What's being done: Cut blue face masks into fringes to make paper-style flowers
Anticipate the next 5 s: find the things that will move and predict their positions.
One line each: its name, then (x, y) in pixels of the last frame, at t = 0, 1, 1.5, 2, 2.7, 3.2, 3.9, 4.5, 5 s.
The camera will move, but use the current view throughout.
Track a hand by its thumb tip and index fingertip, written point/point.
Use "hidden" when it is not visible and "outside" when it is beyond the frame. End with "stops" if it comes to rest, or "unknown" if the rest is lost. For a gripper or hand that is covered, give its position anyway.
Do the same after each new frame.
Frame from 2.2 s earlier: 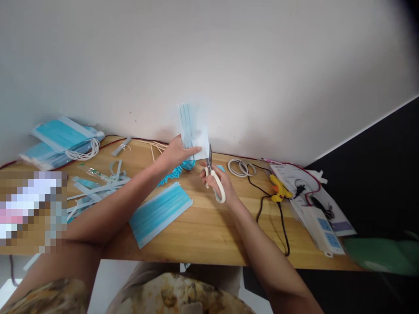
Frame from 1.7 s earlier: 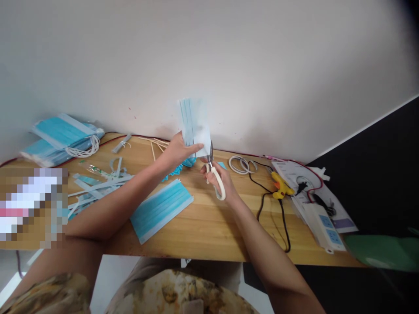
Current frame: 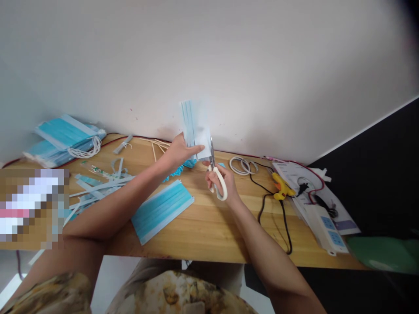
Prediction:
left hand: (206, 146)/(202, 139) (206, 143)/(201, 141) (206, 145)/(201, 142) (206, 146)/(201, 144) (208, 148)/(204, 146) (208, 148)/(204, 145) (209, 148)/(204, 147) (207, 144)/(203, 146) (206, 145)/(202, 145)
right hand: (206, 170)/(202, 165) (205, 171)/(201, 166) (205, 172)/(200, 166) (206, 172)/(200, 166) (206, 172)/(206, 175) (207, 171)/(204, 170) (206, 171)/(206, 173) stops

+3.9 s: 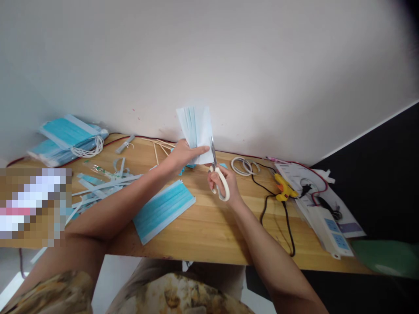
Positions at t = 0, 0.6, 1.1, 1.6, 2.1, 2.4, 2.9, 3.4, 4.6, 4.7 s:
blue and white face mask: (197, 135) (197, 136) (197, 136) (199, 137) (202, 138) (204, 141) (203, 140) (199, 139) (200, 142) (200, 142)

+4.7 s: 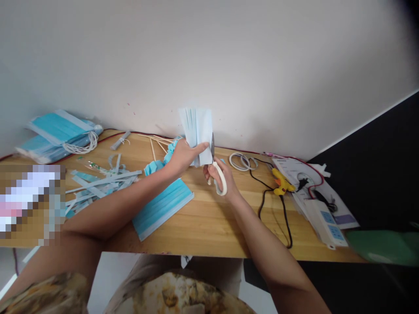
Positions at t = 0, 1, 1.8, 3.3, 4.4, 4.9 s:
blue and white face mask: (198, 136) (197, 136) (200, 140) (199, 140) (199, 145) (199, 145)

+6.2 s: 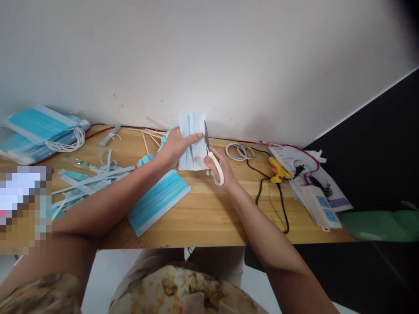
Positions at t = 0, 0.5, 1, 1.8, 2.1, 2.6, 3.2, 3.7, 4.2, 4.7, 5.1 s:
blue and white face mask: (192, 141) (194, 144) (194, 144) (195, 148) (195, 149) (195, 150) (194, 150) (194, 155) stops

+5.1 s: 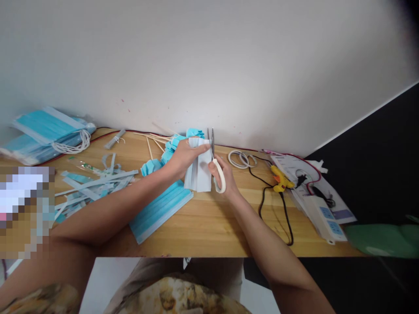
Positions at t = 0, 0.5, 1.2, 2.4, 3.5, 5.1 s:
white-handled scissors: (214, 160) (214, 160) (226, 155) (238, 156) (232, 150) (213, 194)
blue and white face mask: (198, 164) (199, 165) (211, 161) (226, 165) (208, 152) (211, 168)
left hand: (212, 145)/(202, 150) (212, 144)/(202, 150) (215, 140)/(211, 140) unknown
right hand: (206, 161)/(205, 162) (206, 162)/(205, 165) (216, 160)/(213, 153) (231, 162)/(221, 156) (219, 155)/(220, 145) unknown

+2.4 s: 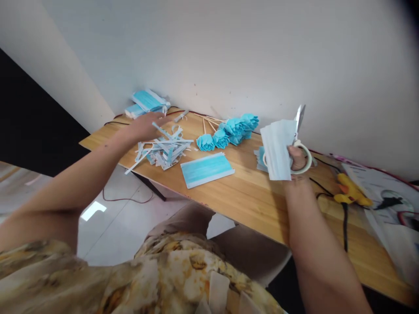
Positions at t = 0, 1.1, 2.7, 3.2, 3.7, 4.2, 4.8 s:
white-handled scissors: (297, 141) (289, 135) (254, 176) stops
blue and white face mask: (278, 149) (261, 133) (264, 143) (264, 136) (254, 128) (258, 141) (261, 142)
right hand: (285, 145)/(275, 141) (274, 136)/(276, 130) unknown

